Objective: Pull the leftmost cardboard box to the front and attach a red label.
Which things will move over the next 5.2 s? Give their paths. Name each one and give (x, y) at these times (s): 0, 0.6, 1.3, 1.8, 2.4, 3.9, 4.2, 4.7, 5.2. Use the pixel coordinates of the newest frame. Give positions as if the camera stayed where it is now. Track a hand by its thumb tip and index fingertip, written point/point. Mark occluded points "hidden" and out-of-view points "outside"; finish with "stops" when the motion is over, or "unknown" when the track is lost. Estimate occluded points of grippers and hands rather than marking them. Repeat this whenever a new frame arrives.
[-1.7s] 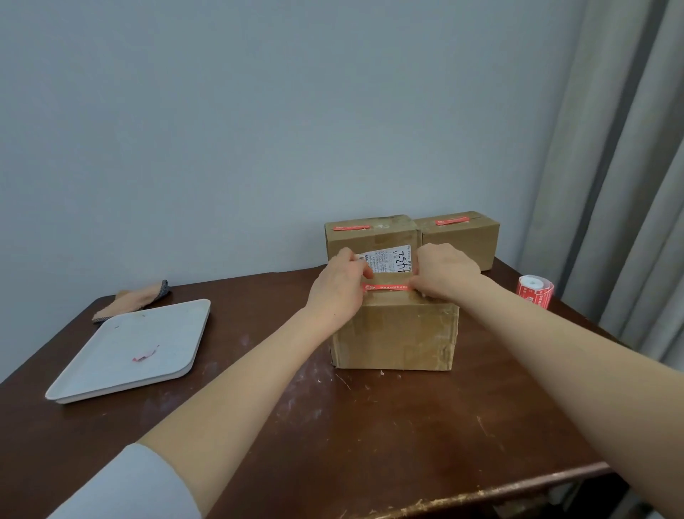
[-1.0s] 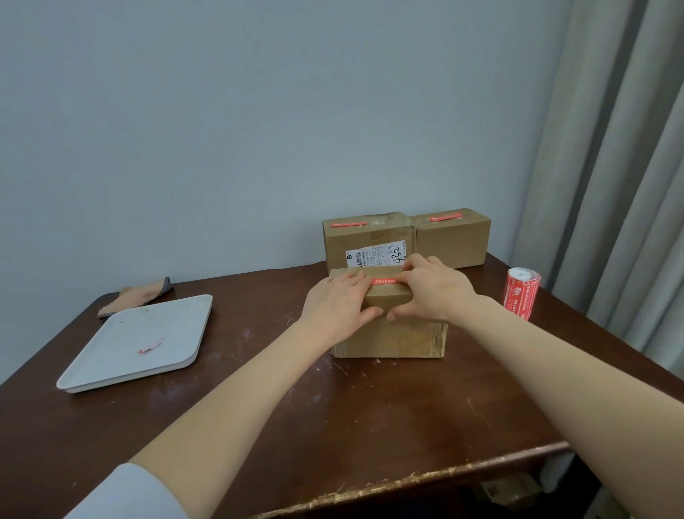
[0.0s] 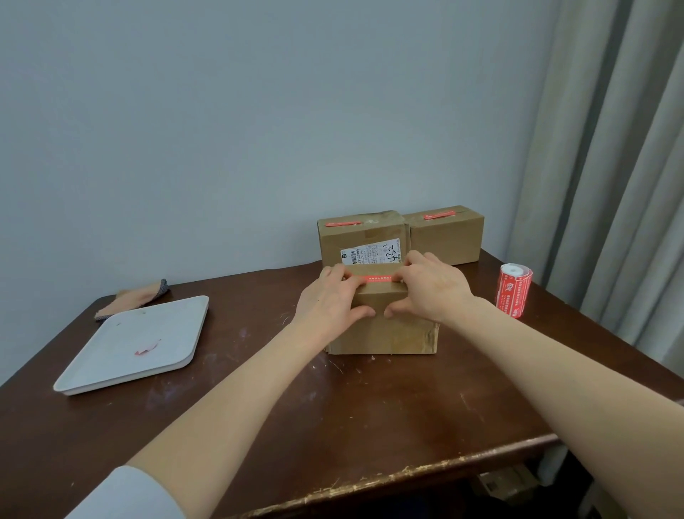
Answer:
left hand: (377, 305)/(365, 271) (371, 304)/(349, 276) (378, 309)/(365, 266) (381, 310)/(375, 269) (376, 308)/(365, 267) (367, 308)/(355, 268) (376, 311)/(371, 268) (374, 312)/(355, 267) (338, 267)/(314, 255)
right hand: (378, 311)/(394, 281) (381, 311)/(399, 282) (378, 317)/(390, 278) (370, 317)/(374, 275) (375, 317)/(392, 280) (381, 317)/(394, 277) (375, 316)/(374, 275) (379, 316)/(388, 278) (391, 263)/(429, 260)

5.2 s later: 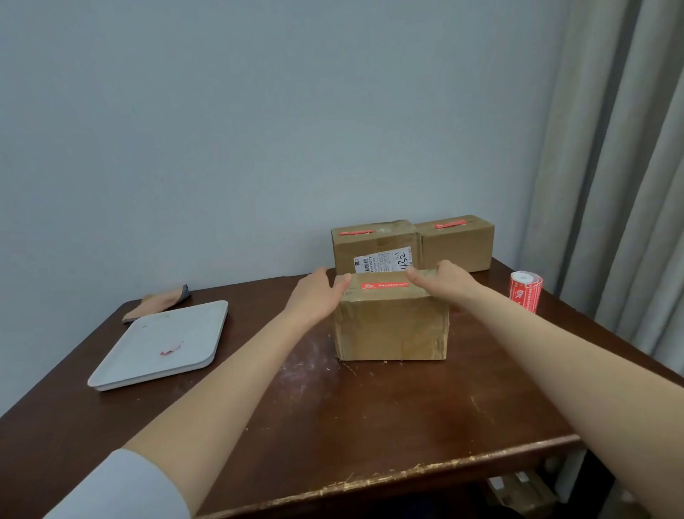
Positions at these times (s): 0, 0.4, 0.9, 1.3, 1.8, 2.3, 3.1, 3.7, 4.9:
small taped cardboard box with red label: (391, 317) (368, 292) (309, 244) (276, 260) (282, 281) stops
left hand: (351, 272)/(329, 262) (322, 250)/(318, 264) (260, 207)/(259, 223) (232, 228)/(237, 241) (247, 256)/(242, 269) (356, 252)/(350, 221) (353, 253)/(344, 229) stops
right hand: (402, 269)/(439, 266) (387, 268)/(406, 249) (346, 191)/(362, 220) (311, 238)/(315, 238) (312, 262)/(314, 256) (354, 253)/(365, 227) (354, 254)/(365, 236) (356, 255)/(372, 232) (359, 253)/(366, 236)

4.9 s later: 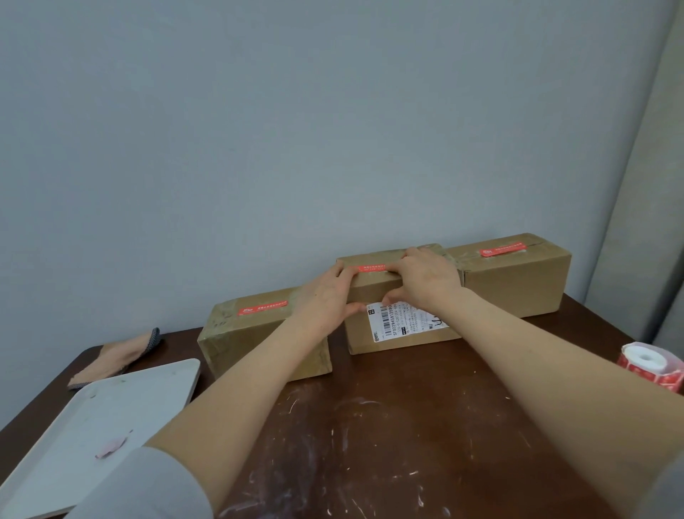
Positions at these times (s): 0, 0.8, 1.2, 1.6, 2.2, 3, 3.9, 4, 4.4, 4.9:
left hand: (366, 302)/(356, 265) (365, 303)/(358, 266) (364, 301)/(349, 260) (359, 300)/(350, 260) (423, 279)/(401, 226) (493, 280)/(508, 245) (486, 278)/(475, 255) (487, 277)/(475, 253) (485, 277)/(480, 247) (481, 270)/(494, 243)
right hand: (376, 300)/(385, 271) (378, 298)/(379, 266) (380, 297)/(389, 267) (376, 293)/(384, 265) (444, 253)/(446, 223) (515, 272)/(525, 244) (508, 280)/(526, 254) (508, 279)/(525, 254) (510, 279)/(513, 251) (511, 275)/(497, 252)

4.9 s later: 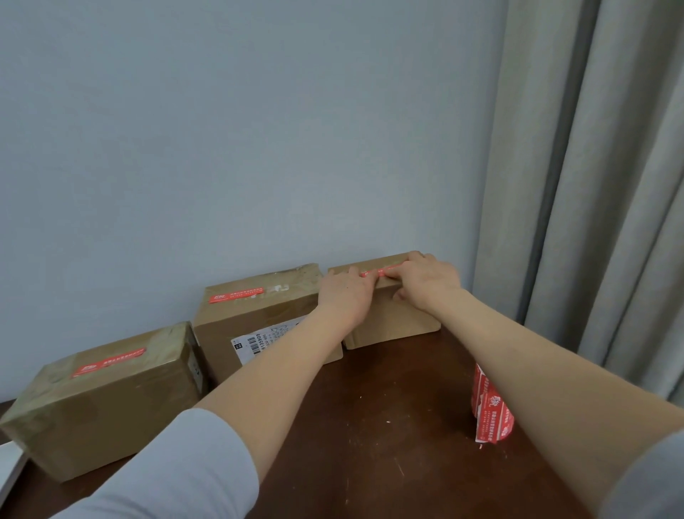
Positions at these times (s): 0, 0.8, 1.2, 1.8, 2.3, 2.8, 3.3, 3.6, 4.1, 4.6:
left hand: (365, 289)/(376, 260) (360, 288)/(366, 269) (365, 293)/(361, 267) (366, 295)/(359, 269) (373, 295)/(382, 259) (369, 297)/(364, 265) (366, 288)/(371, 261) (369, 291)/(379, 264) (358, 290)/(362, 274) (351, 292)/(359, 275)
right hand: (391, 291)/(380, 269) (397, 296)/(411, 276) (393, 297)/(402, 262) (394, 296)/(406, 265) (387, 297)/(383, 266) (393, 300)/(398, 265) (401, 289)/(398, 261) (399, 283)/(385, 263) (401, 288)/(408, 269) (406, 289)/(408, 270)

